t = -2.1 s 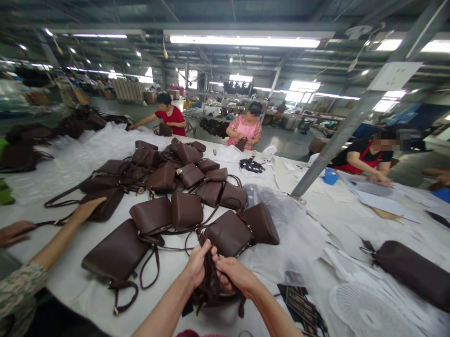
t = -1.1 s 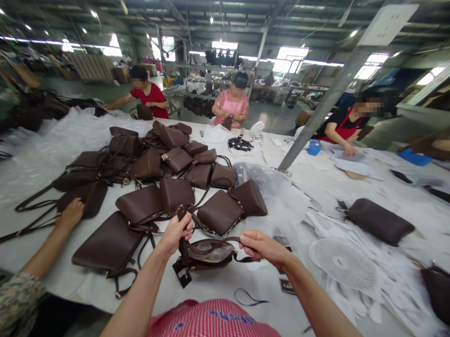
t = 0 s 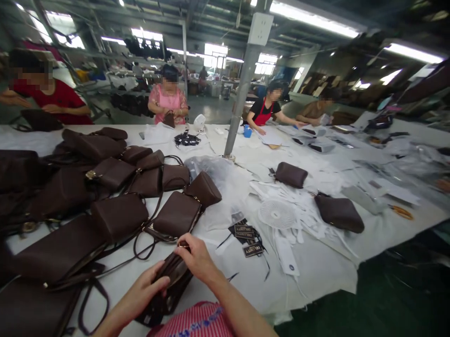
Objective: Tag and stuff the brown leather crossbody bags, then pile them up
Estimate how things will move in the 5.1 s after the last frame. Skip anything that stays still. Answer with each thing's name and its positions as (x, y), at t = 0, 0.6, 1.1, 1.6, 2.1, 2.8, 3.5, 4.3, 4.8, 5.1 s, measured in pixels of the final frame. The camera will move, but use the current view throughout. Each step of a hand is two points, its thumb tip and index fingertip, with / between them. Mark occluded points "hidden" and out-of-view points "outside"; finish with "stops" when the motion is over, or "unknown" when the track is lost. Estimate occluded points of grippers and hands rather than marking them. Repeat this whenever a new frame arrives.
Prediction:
brown leather crossbody bag: (169, 284) (172, 274) (171, 271) (166, 281) (155, 287) (161, 285) (166, 283) (165, 281) (170, 275) (177, 274)
white paper strip: hidden hidden (201, 233) (170, 262) (154, 255) (165, 252) (167, 254) (174, 259) (171, 253) (168, 254)
left hand: (173, 278)/(173, 272) (162, 260)/(160, 263) (158, 252)/(155, 258) (161, 256)/(164, 248) (167, 267)/(163, 239) (161, 246)/(164, 255) (165, 256)/(170, 251) (169, 266)/(177, 262) (165, 263)/(171, 262) (178, 265)/(178, 265)
right hand: (175, 249)/(174, 247) (213, 243)/(208, 244) (208, 239)/(212, 246) (171, 260)/(180, 267) (160, 255)/(169, 261) (161, 269)/(164, 264) (164, 256)/(171, 261) (169, 252)/(176, 251) (171, 234)/(172, 240) (153, 241)/(155, 248)

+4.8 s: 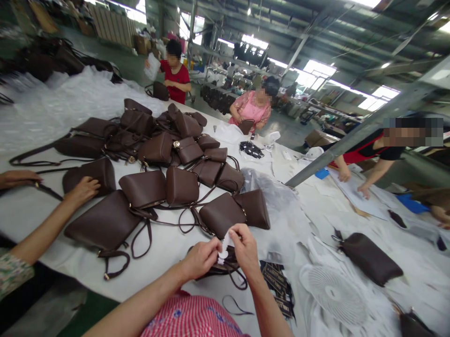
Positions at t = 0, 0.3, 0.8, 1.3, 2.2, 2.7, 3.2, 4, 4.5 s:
brown leather crossbody bag: (217, 266) (219, 268) (214, 265) (216, 260) (205, 256) (207, 254) (214, 255) stops
white paper strip: (224, 248) (222, 247) (217, 228) (218, 229) (208, 250) hidden hidden hidden hidden
left hand: (216, 252)/(220, 255) (222, 262)/(221, 261) (219, 247)/(219, 250) (209, 280)/(220, 273) (216, 270)/(218, 270) (216, 271)/(215, 273) (214, 271)/(214, 268) (218, 272)/(214, 276) (220, 274)/(217, 273)
right hand: (232, 232)/(229, 238) (222, 230)/(219, 236) (222, 247)/(223, 239) (219, 245)/(218, 249) (221, 250)/(217, 253) (218, 253)/(215, 255) (218, 261)/(215, 261) (229, 253)/(224, 254) (223, 249)/(219, 249)

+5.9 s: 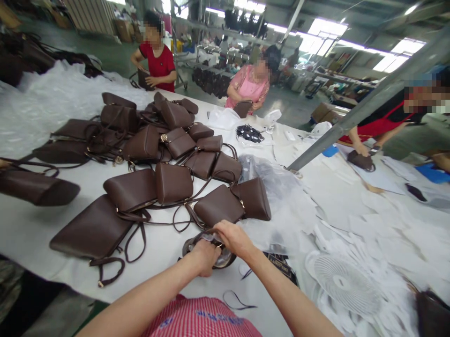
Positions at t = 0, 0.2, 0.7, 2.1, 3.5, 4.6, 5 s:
brown leather crossbody bag: (211, 251) (215, 251) (212, 260) (213, 261) (232, 275) (229, 308) (236, 279)
left hand: (209, 270)/(221, 254) (200, 269)/(216, 247) (203, 258)/(204, 240) (194, 260)/(199, 246) (222, 304)/(222, 280) (200, 327)/(202, 315) (214, 280)/(226, 271)
right hand: (221, 231)/(215, 233) (241, 240)/(237, 235) (222, 268)/(225, 247) (238, 255)/(238, 251) (280, 275)/(271, 266) (313, 244)/(291, 246) (210, 325)/(211, 322)

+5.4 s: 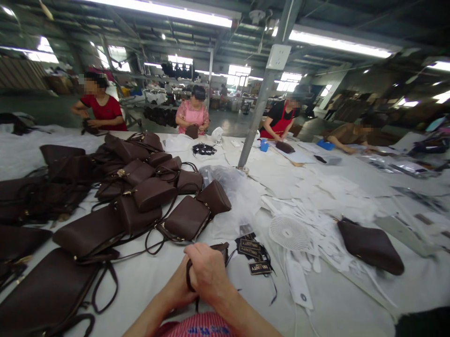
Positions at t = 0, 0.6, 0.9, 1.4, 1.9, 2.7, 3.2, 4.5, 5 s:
brown leather crossbody bag: (210, 264) (203, 271) (200, 268) (207, 266) (210, 268) (210, 281) (201, 280) (208, 277) (213, 275)
left hand: (205, 286)/(206, 259) (202, 270)/(204, 266) (192, 260)/(193, 261) (208, 269)/(207, 275) (203, 273)/(204, 280) (212, 284)/(214, 267) (210, 278)/(219, 265) (205, 257)/(207, 259) (203, 261)/(205, 261)
right hand: (195, 264)/(187, 258) (209, 261)/(196, 250) (207, 260)/(203, 261) (209, 266)/(206, 271) (225, 246)/(222, 240) (228, 280)/(218, 264) (227, 268)/(222, 257) (216, 267)/(218, 265) (229, 261)/(228, 256)

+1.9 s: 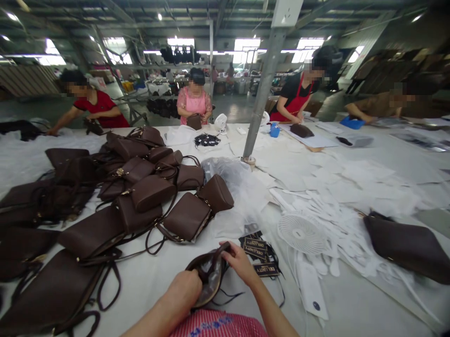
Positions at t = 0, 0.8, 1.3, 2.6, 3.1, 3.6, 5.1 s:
brown leather crossbody bag: (206, 275) (203, 293) (194, 291) (203, 287) (208, 285) (200, 290) (195, 286)
left hand: (198, 282)/(200, 288) (205, 298)/(209, 277) (203, 290)/(215, 274) (199, 265)/(201, 267) (196, 270)/(199, 270) (201, 273)/(202, 276) (176, 296)/(177, 289)
right hand: (223, 252)/(220, 244) (224, 293)/(215, 273) (223, 278)/(219, 265) (213, 275)/(215, 272) (227, 268)/(226, 262) (205, 282)/(202, 274) (204, 271)/(209, 272)

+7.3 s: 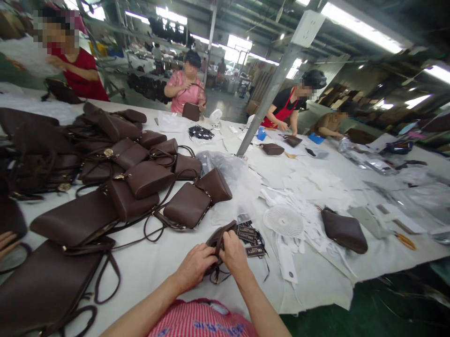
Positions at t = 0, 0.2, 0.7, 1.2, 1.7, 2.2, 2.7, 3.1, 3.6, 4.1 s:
brown leather crossbody bag: (219, 247) (218, 247) (222, 250) (228, 249) (229, 248) (226, 246) (224, 247) (221, 244) (218, 244) (219, 249)
left hand: (211, 264)/(218, 265) (211, 264)/(217, 264) (209, 255)/(214, 256) (220, 261)/(222, 255) (223, 255)/(223, 254) (226, 253)/(231, 245) (214, 250)/(215, 232) (216, 255)/(217, 235) (212, 257)/(215, 233) (220, 266)/(220, 239)
right hand: (225, 244)/(221, 242) (227, 241)/(221, 243) (228, 239)/(227, 243) (236, 242)/(236, 244) (237, 240)/(236, 241) (235, 239)/(235, 242) (232, 240)/(232, 241) (218, 243)/(217, 245) (215, 246)/(215, 249) (215, 254)/(217, 260)

